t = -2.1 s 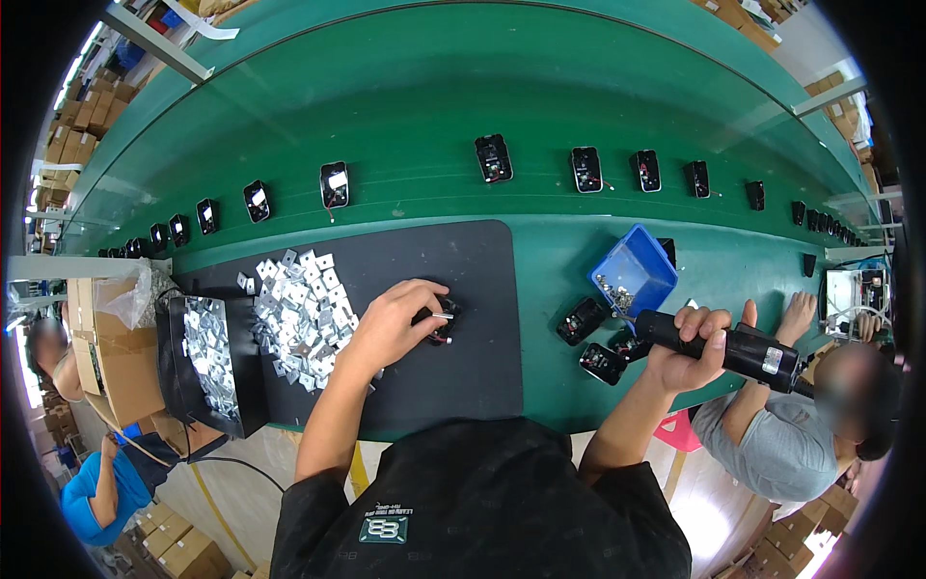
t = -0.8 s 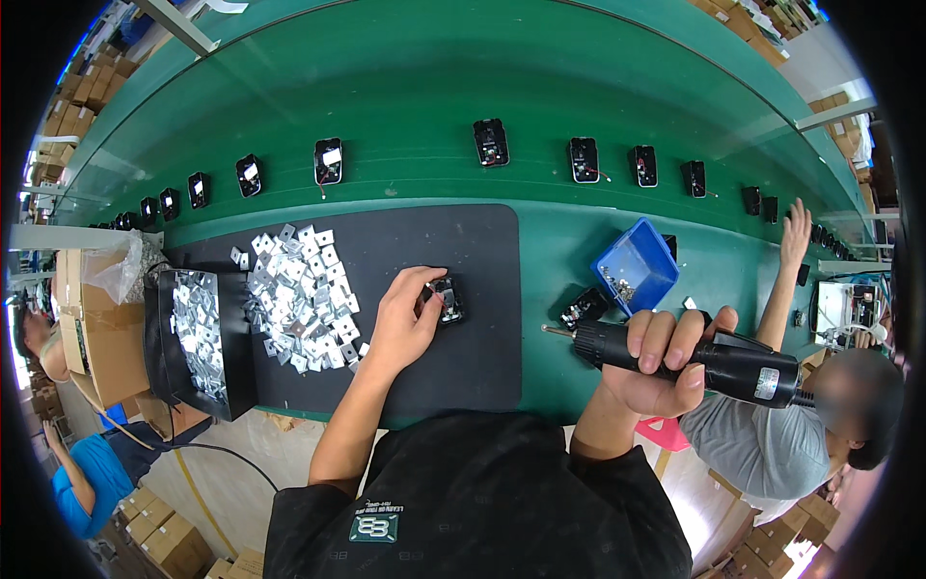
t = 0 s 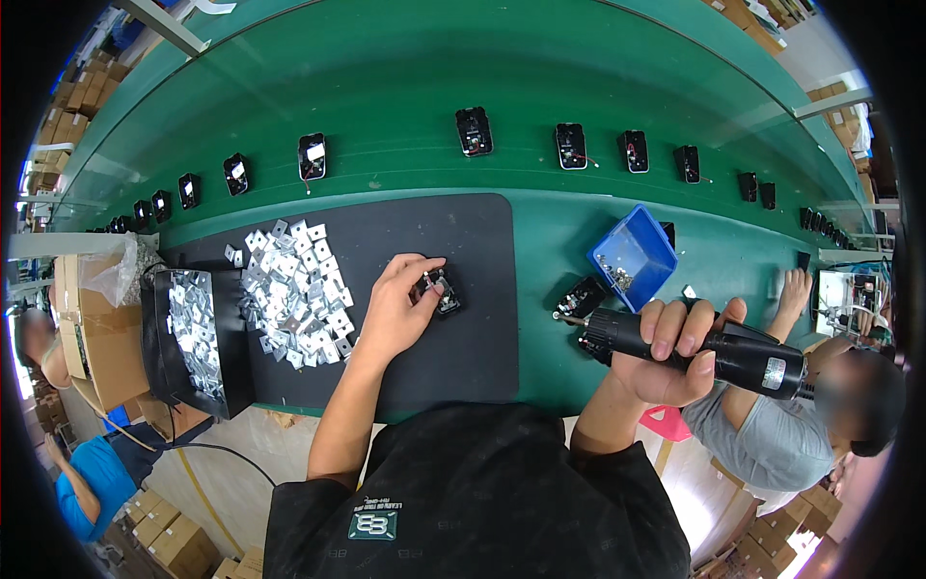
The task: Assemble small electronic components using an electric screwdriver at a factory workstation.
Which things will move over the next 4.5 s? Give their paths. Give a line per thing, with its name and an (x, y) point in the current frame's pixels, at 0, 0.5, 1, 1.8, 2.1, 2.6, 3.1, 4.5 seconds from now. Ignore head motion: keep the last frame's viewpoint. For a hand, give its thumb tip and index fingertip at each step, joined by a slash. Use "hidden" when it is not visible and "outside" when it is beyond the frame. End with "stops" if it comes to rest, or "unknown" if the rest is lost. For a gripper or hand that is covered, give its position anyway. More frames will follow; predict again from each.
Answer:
black electric screwdriver: (697, 349) (695, 346) (692, 348) (686, 351) (674, 363) (672, 362) (679, 367) (626, 350)
left hand: (435, 290)/(439, 264) (423, 294)/(428, 265) (400, 304)/(399, 295) (452, 350)/(450, 328) (513, 357)/(519, 325) (510, 355)/(511, 343) (514, 351)/(516, 342) (463, 351)/(430, 275)

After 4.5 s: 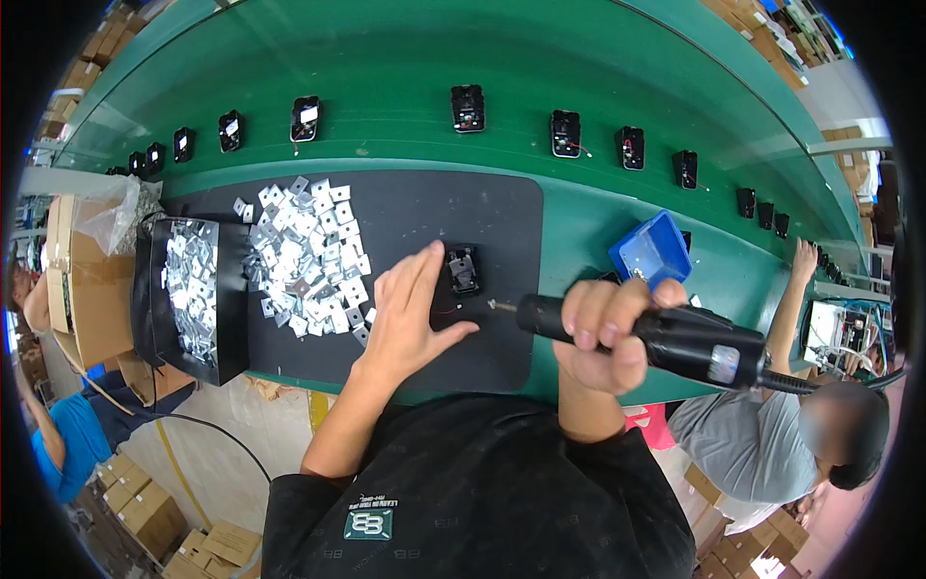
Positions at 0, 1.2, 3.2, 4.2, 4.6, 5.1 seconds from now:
black electric screwdriver: (644, 333) (592, 269) (723, 386) (749, 418) (757, 375) (714, 285)
black plastic device housing: (460, 271) (475, 280) (434, 287) (594, 254) (565, 254) (565, 254)
black plastic device housing: (467, 107) (467, 107) (467, 107) (467, 107) (428, 108) (447, 307)
left hand: (467, 330)/(445, 249) (480, 303)/(480, 242) (445, 325)/(450, 300) (585, 271)/(593, 258) (423, 140)/(428, 79) (451, 350)/(457, 285)
right hand: (627, 353)/(668, 288) (549, 268)/(587, 222) (724, 403)/(758, 353) (745, 433)/(774, 394) (760, 388)/(784, 347) (707, 267)/(731, 251)

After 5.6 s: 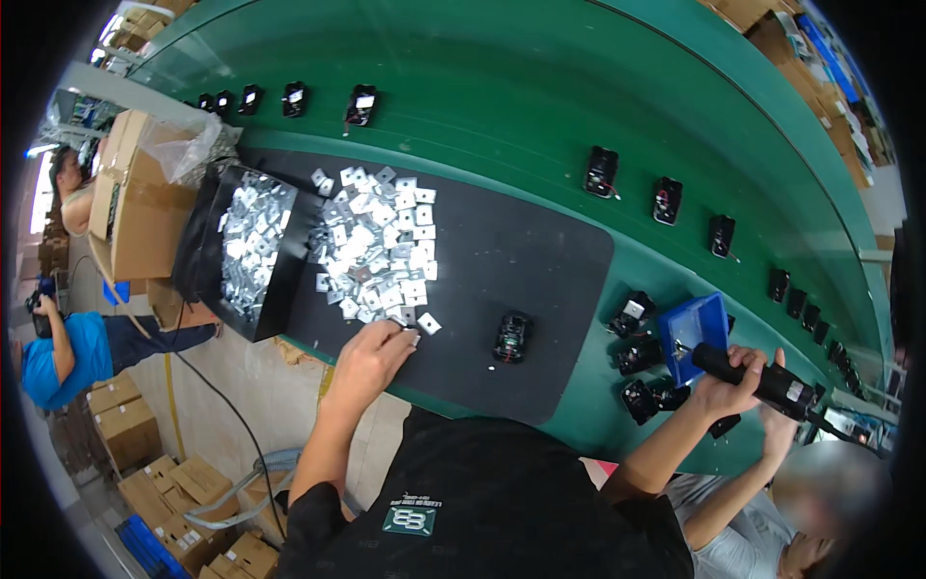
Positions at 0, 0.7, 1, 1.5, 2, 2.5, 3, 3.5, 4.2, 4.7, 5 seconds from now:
black electric screwdriver: (752, 378) (751, 419) (752, 383) (755, 381) (718, 479) (707, 478) (697, 483) (680, 447) (626, 391) (628, 385) (630, 383)
square metal plate: (411, 337) (516, 339) (515, 331) (524, 337) stops
left hand: (410, 351)/(411, 337) (506, 344)/(508, 334) (505, 335)/(506, 317) (509, 336)/(517, 307) (589, 421)/(603, 391) (579, 423)/(583, 402) (574, 426)/(580, 402) (547, 404)/(557, 362) (519, 372)/(531, 307) (519, 373)/(533, 311) (518, 376)/(535, 314)
right hand: (758, 363)/(780, 350) (761, 415)/(790, 400) (749, 364)/(775, 355) (753, 363)/(780, 353) (709, 519)/(762, 473) (711, 517)/(757, 470) (693, 533)/(741, 496) (660, 481)/(707, 436) (580, 390)/(628, 360) (581, 383)/(626, 353) (582, 381)/(626, 349)

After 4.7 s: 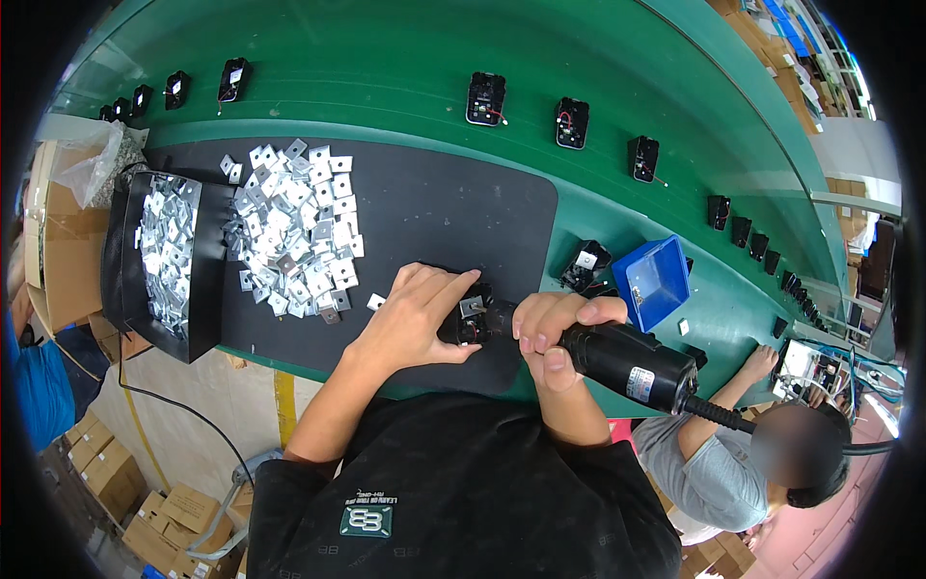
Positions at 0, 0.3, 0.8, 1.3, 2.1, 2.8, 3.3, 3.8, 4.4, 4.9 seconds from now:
black electric screwdriver: (596, 350) (599, 348) (595, 349) (591, 343) (688, 443) (714, 356) (722, 313) (717, 285) (731, 383) (725, 393)
black plastic device housing: (469, 316) (471, 316) (472, 317) (470, 313) (406, 168) (365, 74) stops
black plastic device housing: (486, 98) (486, 98) (486, 98) (486, 98) (486, 98) (486, 98) (486, 98) (486, 98) (428, 298) (429, 297)
square metal plate: (472, 305) (472, 308) (473, 308) (473, 306) (411, 164) (369, 72) stops
square metal plate: (376, 303) (376, 303) (376, 303) (376, 303) (376, 303) (380, 311) (382, 316) (427, 299) (440, 292) hidden
left hand: (469, 343)/(474, 275) (468, 346)/(477, 278) (467, 346)/(478, 278) (472, 341)/(478, 278) (426, 119)/(452, 42) (394, 336)/(410, 265) (364, 323)/(369, 309) (412, 308)/(408, 296) (432, 298)/(428, 268) (426, 305)/(426, 285)
right hand: (542, 353)/(589, 315) (543, 351)/(588, 310) (543, 351)/(587, 311) (527, 343)/(568, 316) (691, 449)/(728, 420) (715, 342)/(743, 327) (718, 287)/(740, 281) (711, 264)/(734, 255) (751, 394)/(779, 367) (737, 418)/(772, 379)

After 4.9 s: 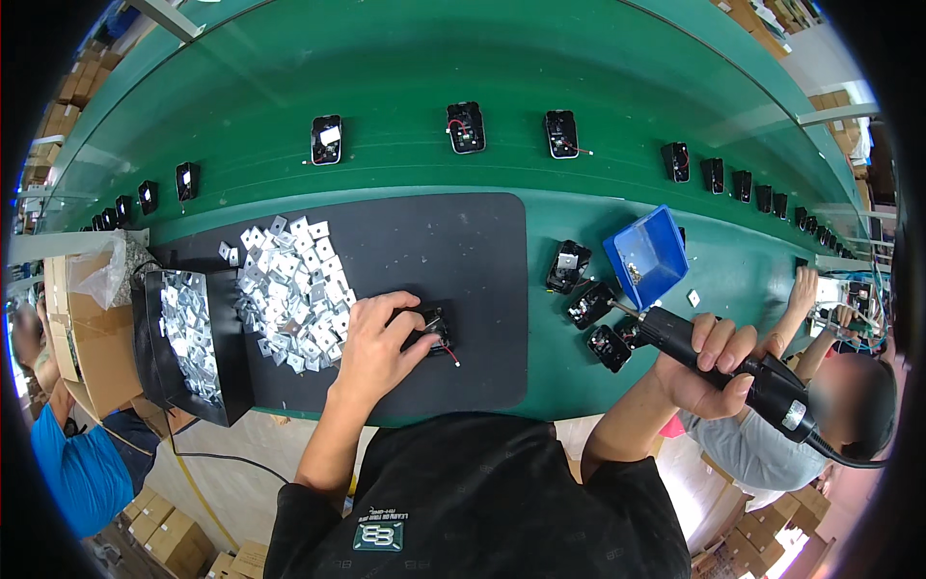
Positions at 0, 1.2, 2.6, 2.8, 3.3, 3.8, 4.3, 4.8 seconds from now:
black electric screwdriver: (728, 368) (664, 423) (550, 342) (549, 342) (541, 347) (672, 349) (730, 292) (702, 260)
black plastic device housing: (428, 330) (430, 326) (436, 330) (436, 330) (440, 326) (490, 293) (365, 146) (333, 149)
black plastic device housing: (466, 127) (466, 127) (466, 127) (466, 127) (466, 127) (466, 127) (466, 127) (407, 134)
square metal plate: hidden (430, 324) (440, 323) (440, 324) (441, 317) (398, 222) (362, 141) (352, 143)
left hand: (424, 339)/(418, 322) (495, 386)/(495, 369) (451, 357)/(448, 296) (451, 357)/(448, 297) (454, 354)/(451, 294) (465, 315)/(495, 253) (356, 177)/(355, 109) (403, 169)/(397, 140)
right hand: (745, 393)/(779, 340) (678, 466)/(717, 396) (491, 348)/(537, 304) (490, 348)/(534, 301) (470, 351)/(509, 323) (666, 385)/(709, 320) (718, 265)/(744, 256) (687, 234)/(712, 224)

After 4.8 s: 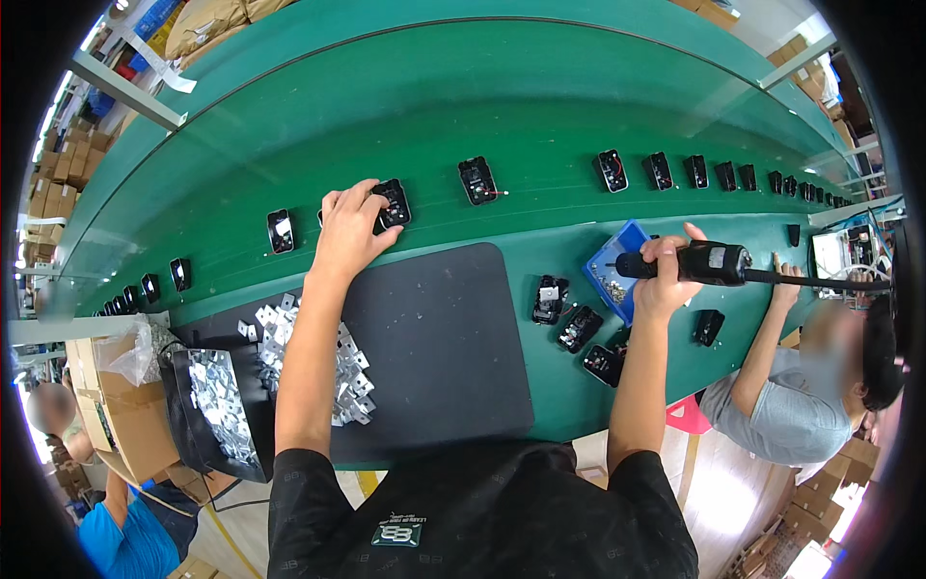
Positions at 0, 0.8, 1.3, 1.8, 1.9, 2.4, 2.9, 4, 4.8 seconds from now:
black electric screwdriver: (684, 263) (700, 292) (701, 296) (701, 296) (701, 296) (700, 294) (699, 293) (728, 321) (677, 400)
black plastic device housing: (389, 204) (453, 351) (453, 351) (453, 351) (453, 351) (452, 349) (457, 348) (459, 355) (465, 354)
square metal plate: (344, 218) (323, 230) stops
square metal plate: hidden hidden (330, 354) (409, 351) (444, 351) (457, 341) (462, 342) (461, 350) (466, 350)
left hand: (394, 232)/(384, 207) (385, 366)/(364, 350) (335, 352)/(327, 349) (403, 358)/(396, 350) (432, 361)/(427, 351) (450, 351)/(445, 342) (457, 350)/(448, 332) (460, 350)/(456, 328) (531, 398)/(529, 364)
right hand: (665, 242)/(688, 226) (695, 272)/(714, 251) (697, 276)/(716, 253) unknown

